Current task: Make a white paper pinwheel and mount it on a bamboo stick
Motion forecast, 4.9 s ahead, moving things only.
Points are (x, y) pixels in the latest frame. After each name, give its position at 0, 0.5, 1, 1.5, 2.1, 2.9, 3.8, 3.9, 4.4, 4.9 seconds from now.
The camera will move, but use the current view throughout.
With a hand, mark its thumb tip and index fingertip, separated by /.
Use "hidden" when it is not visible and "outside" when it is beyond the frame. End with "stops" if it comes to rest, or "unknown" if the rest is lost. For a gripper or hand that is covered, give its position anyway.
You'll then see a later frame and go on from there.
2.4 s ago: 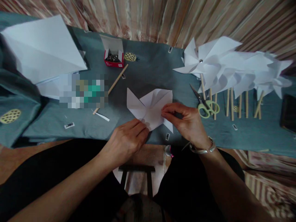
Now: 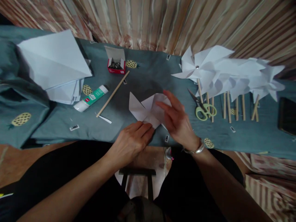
left hand: (151, 136)/(154, 131) (136, 113)/(141, 112) (156, 132)/(156, 131) (154, 130)/(157, 124) (153, 133)/(156, 127) (152, 134)/(156, 129) (153, 134)/(156, 130) (153, 134)/(156, 131) (141, 125)/(143, 120) (139, 117)/(130, 102)
right hand: (165, 114)/(153, 104) (175, 112)/(174, 104) (178, 120)/(176, 114) (165, 117)/(164, 118) (160, 114)/(158, 116) (159, 115)/(155, 116) (158, 117)/(150, 114) (157, 118)/(150, 114) (160, 121)/(149, 114) (157, 127)/(150, 113)

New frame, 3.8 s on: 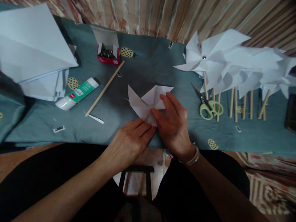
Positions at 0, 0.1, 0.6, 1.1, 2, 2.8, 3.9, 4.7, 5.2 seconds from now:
white paper pinwheel: (149, 106) (150, 106) (150, 108) (149, 109) (151, 110) (161, 106) hidden hidden hidden
left hand: (152, 136)/(155, 131) (152, 136)/(155, 132) (138, 126)/(140, 120) (135, 117)/(125, 99) (156, 112)/(150, 106) (170, 110)/(158, 102) unknown
right hand: (158, 116)/(148, 113) (157, 117)/(148, 113) (160, 121)/(148, 113) (156, 127)/(149, 112) (164, 124)/(152, 112) (163, 141)/(168, 110) (116, 62)/(113, 66) (103, 54)/(106, 53) (99, 52)/(103, 51)

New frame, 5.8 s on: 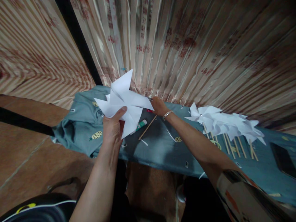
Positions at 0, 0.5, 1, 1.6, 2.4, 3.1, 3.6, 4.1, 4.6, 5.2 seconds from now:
white paper pinwheel: (125, 104) (126, 104) (132, 106) (137, 107) (168, 121) (184, 130) (183, 130) (184, 131) (185, 132) (186, 133)
silver thumbtack: hidden hidden hidden (159, 120) (185, 132) (186, 133) (186, 133) (187, 134) stops
left hand: (127, 108)/(119, 98) (128, 108)/(121, 101) (135, 109)/(128, 104) (143, 108)/(133, 104) (171, 123)/(166, 119) (188, 132)/(184, 129) (188, 132)/(183, 129) (190, 134)/(183, 125) (189, 135)/(182, 125) (189, 136)/(183, 131)
right hand: (150, 108)/(150, 106) (154, 106)/(151, 106) (160, 121)/(157, 123) (160, 122)/(158, 121) (186, 132)/(185, 134) (189, 135)/(187, 136) (188, 135)/(187, 136) (189, 135)/(189, 135) (188, 135)/(200, 121) (188, 136)/(193, 125)

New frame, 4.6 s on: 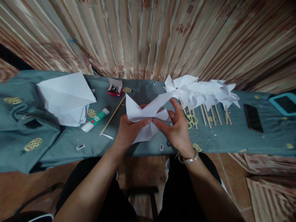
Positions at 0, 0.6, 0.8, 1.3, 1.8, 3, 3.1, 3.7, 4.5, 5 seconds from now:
left hand: (153, 120)/(147, 108) (153, 121)/(148, 115) (153, 121)/(147, 111) (153, 120)/(147, 110) (153, 121)/(147, 110) (152, 121)/(146, 111) (152, 120)/(146, 111) (151, 120)/(146, 111) (151, 121)/(147, 116) (150, 122)/(147, 115)
right hand: (152, 120)/(169, 98) (152, 122)/(160, 105) (152, 121)/(161, 103) (153, 121)/(161, 101) (152, 121)/(160, 103) (150, 121)/(157, 105) (150, 120)/(157, 106) (150, 121)/(157, 109) (151, 120)/(155, 111) (150, 122)/(151, 120)

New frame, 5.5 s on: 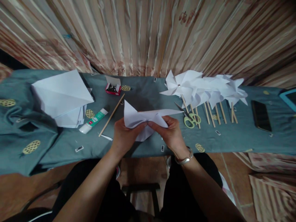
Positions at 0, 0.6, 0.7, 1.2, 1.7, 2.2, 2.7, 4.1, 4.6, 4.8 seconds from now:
white paper pinwheel: (147, 120) (146, 119) (146, 120) (147, 121) (147, 119) (147, 119) (148, 120) (200, 162) (261, 197) (254, 192)
bamboo stick: (111, 115) (111, 115) (111, 115) (111, 115) (111, 115) (111, 115) (111, 115) (180, 128) (194, 137) (199, 138)
left hand: (147, 122)/(144, 115) (147, 122)/(144, 116) (147, 122)/(144, 116) (147, 122)/(144, 116) (149, 122)/(145, 114) (149, 122)/(145, 116) (144, 129)/(142, 118) (198, 128)/(187, 123) (216, 141)/(203, 133) (222, 144)/(210, 137)
right hand: (148, 123)/(150, 124) (148, 123)/(147, 118) (148, 123)/(147, 119) (147, 123)/(148, 122) (148, 121)/(149, 117) (148, 121)/(149, 116) (150, 121)/(152, 116) (211, 156)/(218, 154) unknown

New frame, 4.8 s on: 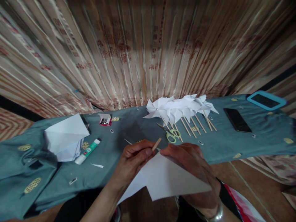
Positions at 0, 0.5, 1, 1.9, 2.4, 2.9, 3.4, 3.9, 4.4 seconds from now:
white paper pinwheel: (162, 176) (164, 176) (163, 175) (144, 153) (134, 141) (123, 131) (116, 125) (119, 123) (126, 117)
bamboo stick: (152, 150) (155, 152) (154, 153) hidden hidden (116, 164) (116, 156) (120, 153) (127, 143)
silver thumbtack: hidden hidden hidden hidden (135, 141) (123, 131) (116, 125) (120, 123) (126, 117)
left hand: (156, 150)/(157, 148) (156, 152)/(160, 151) (154, 155)/(157, 151) (139, 156)/(142, 157) (128, 152)/(128, 156) (122, 142)/(121, 143) (120, 134)/(115, 137) (122, 136)/(120, 137) (126, 145)/(128, 143)
right hand: (170, 166)/(163, 149) (168, 170)/(162, 152) (167, 171)/(165, 151) (145, 149)/(147, 143) (135, 141)/(138, 133) (147, 129)/(150, 124) (120, 166)/(120, 163) (120, 167)/(118, 169) (123, 159)/(122, 161)

